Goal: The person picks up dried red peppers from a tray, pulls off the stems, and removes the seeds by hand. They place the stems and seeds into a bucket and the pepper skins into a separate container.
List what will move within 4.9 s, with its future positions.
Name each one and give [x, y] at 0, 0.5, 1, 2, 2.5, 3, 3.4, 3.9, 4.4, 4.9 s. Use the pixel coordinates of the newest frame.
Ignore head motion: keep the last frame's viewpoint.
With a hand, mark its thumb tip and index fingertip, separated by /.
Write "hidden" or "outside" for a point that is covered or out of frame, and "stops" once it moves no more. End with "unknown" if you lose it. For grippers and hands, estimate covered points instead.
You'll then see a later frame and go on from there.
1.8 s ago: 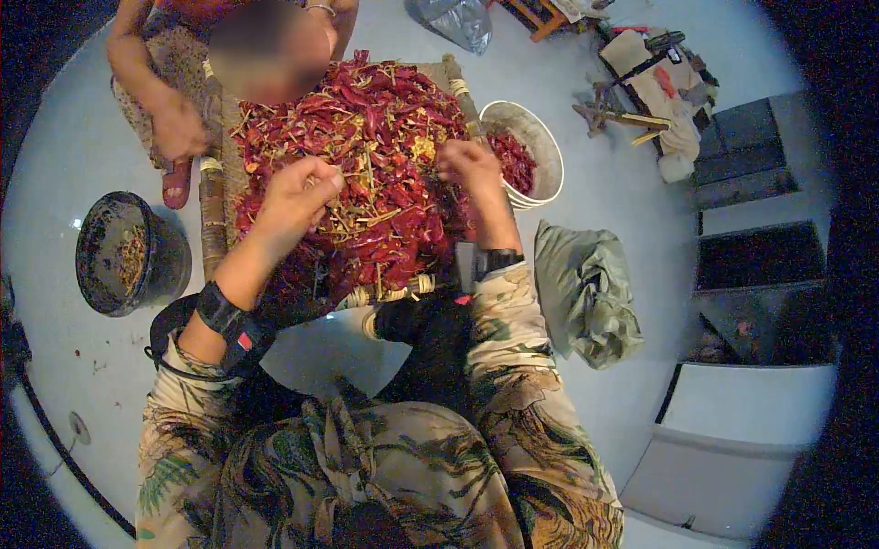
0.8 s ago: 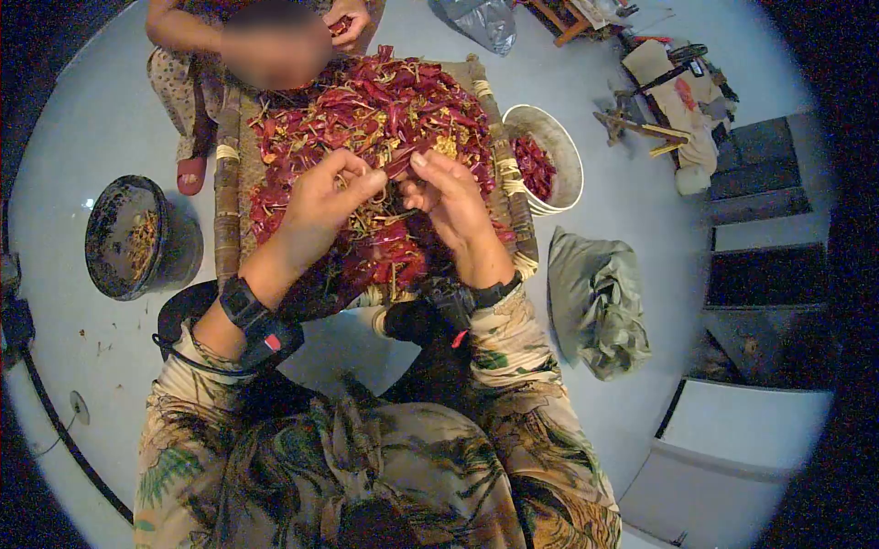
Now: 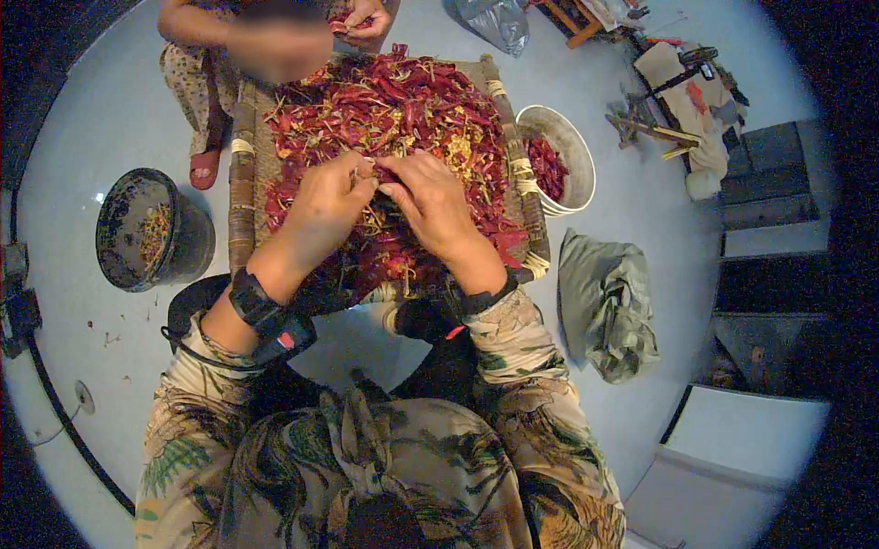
dark red dried pepper: [383, 172] [388, 179] [394, 186] [395, 183] [396, 178] [391, 170] [429, 168] [458, 151] [411, 173] hidden
left hand: [372, 180]/[366, 179] [375, 188]/[373, 192] [380, 189]/[379, 193] [390, 184]/[379, 194] [379, 168]/[379, 175] [364, 157]/[358, 172] [276, 106]/[289, 106] [305, 115]/[323, 117] [339, 140]/[344, 145] [351, 149]/[352, 144]
right hand: [388, 187]/[386, 161] [397, 185]/[393, 183] [403, 182]/[389, 191] [406, 182]/[401, 192] [407, 172]/[398, 182] [401, 167]/[388, 180] [434, 159]/[426, 173] [445, 153]/[438, 146] [393, 181]/[416, 173] [432, 155]/[422, 156]

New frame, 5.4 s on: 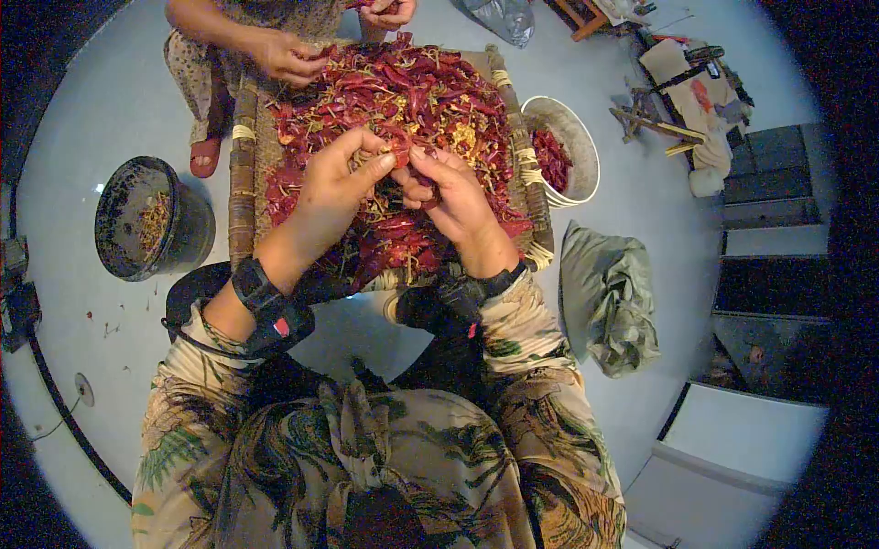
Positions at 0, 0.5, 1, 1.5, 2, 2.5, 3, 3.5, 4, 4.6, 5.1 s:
orange-red dried pepper: [398, 148] [394, 158] [392, 171] [392, 170] [382, 170] [407, 162] [388, 181] [379, 180] [382, 182] [383, 183] [384, 189]
left hand: [394, 159]/[387, 160] [381, 147]/[373, 158] [373, 135]/[366, 142] [191, 136]/[195, 131] [147, 172]/[148, 180] [151, 161]/[144, 145] [361, 162]/[361, 150] [372, 166]/[366, 162] [367, 172]/[363, 160] [368, 182]/[364, 175] [368, 184]/[363, 180]
right hand: [415, 150]/[402, 158] [389, 175]/[388, 155] [415, 157]/[401, 161] [414, 151]/[400, 155] [404, 159]/[389, 154] [427, 153]/[409, 160] [401, 164]/[386, 177] [385, 173]/[379, 172] [387, 168]/[383, 172] [388, 175]/[393, 174] [386, 178]/[386, 179]

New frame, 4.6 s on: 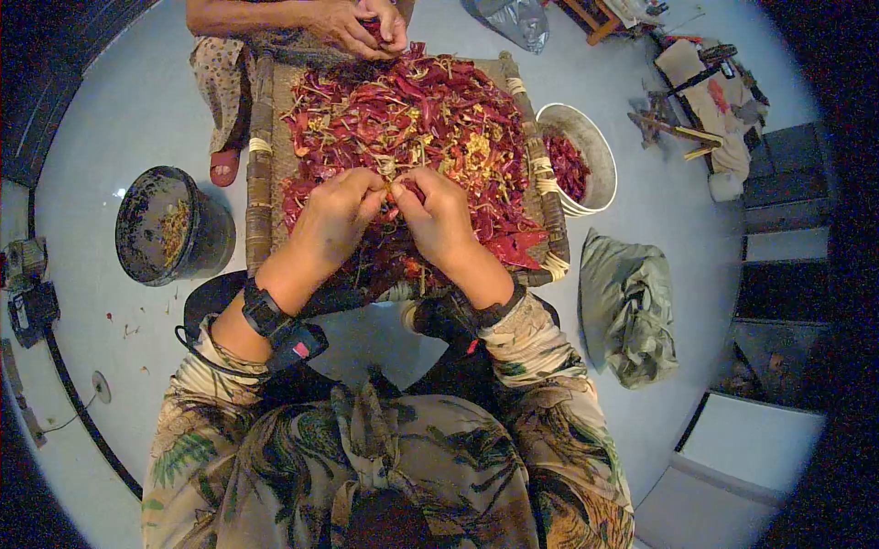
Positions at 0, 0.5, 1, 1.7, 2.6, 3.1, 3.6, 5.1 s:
left hand: [378, 196]/[373, 189] [378, 197]/[373, 194] [381, 195]/[380, 198] [381, 196]/[374, 191] [371, 197]/[372, 199] [377, 202]/[377, 205] [372, 198]/[375, 200] [346, 163]/[357, 157]
right hand: [398, 189]/[402, 187] [396, 191]/[396, 193] [403, 185]/[398, 188] [400, 195]/[397, 191] [397, 198]/[391, 200] [397, 201]/[396, 199] [401, 197]/[395, 199] [434, 160]/[431, 165]

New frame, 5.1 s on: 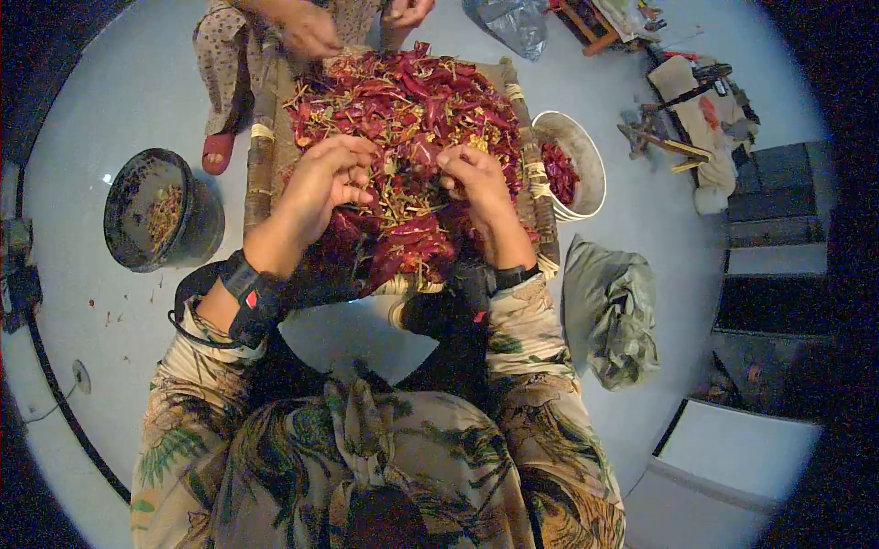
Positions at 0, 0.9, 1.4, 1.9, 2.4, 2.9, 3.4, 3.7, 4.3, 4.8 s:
small red dried pepper: [427, 155] [419, 164] [570, 176] hidden hidden hidden hidden hidden hidden hidden
red dried pepper with pale stem: hidden hidden hidden hidden [400, 193] [400, 176] [381, 156] [392, 150] [381, 170] [380, 171]
left hand: [359, 153]/[370, 148] [389, 170]/[387, 174] [382, 165]/[384, 170] [371, 156]/[377, 161] [372, 166]/[372, 171] [397, 188]/[389, 193] [371, 145]/[365, 159] [381, 149]/[379, 154] [364, 149]/[366, 164] [352, 145]/[354, 153]
right hand: [441, 158]/[437, 162] [431, 165]/[433, 165] [584, 171]/[576, 156] [603, 184]/[591, 168] [398, 203]/[405, 181] [405, 175]/[406, 173] [377, 174]/[393, 146] [389, 159]/[387, 154] [383, 170]/[377, 179] [387, 166]/[380, 179]

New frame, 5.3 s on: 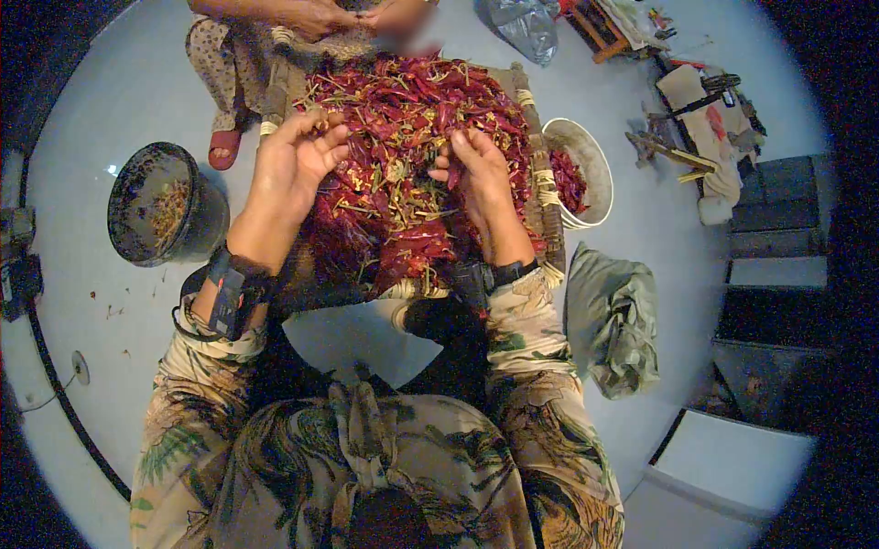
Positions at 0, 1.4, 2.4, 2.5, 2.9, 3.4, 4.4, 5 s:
red dried pepper with pale stem: [455, 162] hidden [415, 167] [420, 165] [472, 150] [580, 191] hidden hidden
pale dried pepper: hidden [399, 175] [378, 155] [382, 159] [442, 147] hidden hidden hidden
large red pepper with green stem: hidden hidden hidden hidden hidden hidden [393, 152] [424, 178]
left hand: [313, 114]/[322, 110] [394, 156]/[395, 161] [367, 139]/[367, 150] [370, 139]/[372, 153] [309, 111]/[314, 115] [159, 147]/[164, 156] [349, 181]/[347, 160] [411, 176]/[405, 163]
right hand: [456, 135]/[451, 136] [411, 156]/[401, 165] [388, 163]/[384, 162] [393, 162]/[388, 163] [448, 141]/[444, 144] [576, 184]/[587, 176] [399, 167]/[408, 164] [442, 171]/[429, 176]

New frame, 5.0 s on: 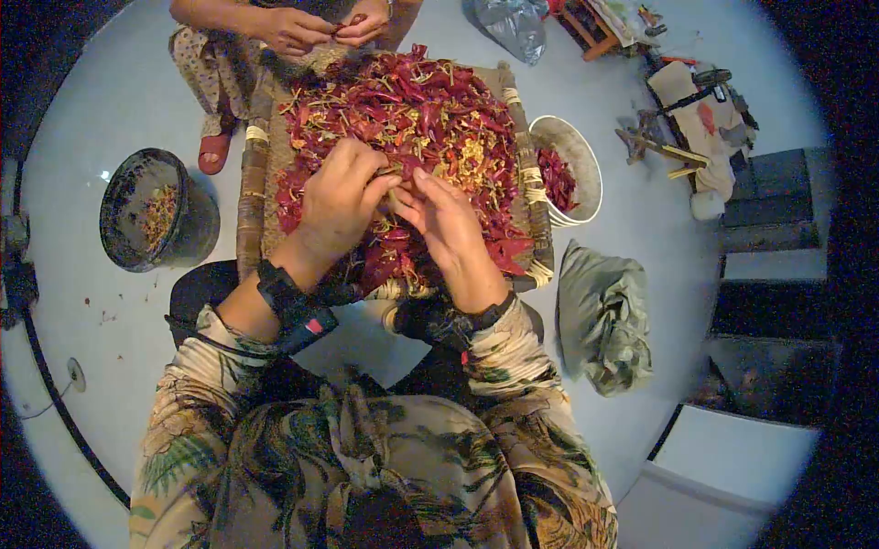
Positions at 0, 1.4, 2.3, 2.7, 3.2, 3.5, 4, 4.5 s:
large red pepper with green stem: [404, 178] [387, 196] [400, 193] [400, 208] [398, 221] [410, 218] [444, 167] [402, 189]
left hand: [390, 176]/[383, 164] [369, 182]/[365, 188] [378, 181]/[373, 182] [379, 193]/[366, 194] [374, 194]/[372, 204] [368, 183]/[373, 192] [307, 125]/[313, 133] [316, 141]/[335, 130]
right hand: [423, 170]/[410, 176] [387, 208]/[399, 200] [392, 204]/[399, 185] [398, 200]/[388, 203] [404, 212]/[382, 219] [418, 209]/[389, 212] [431, 175]/[428, 168] [390, 204]/[411, 194]

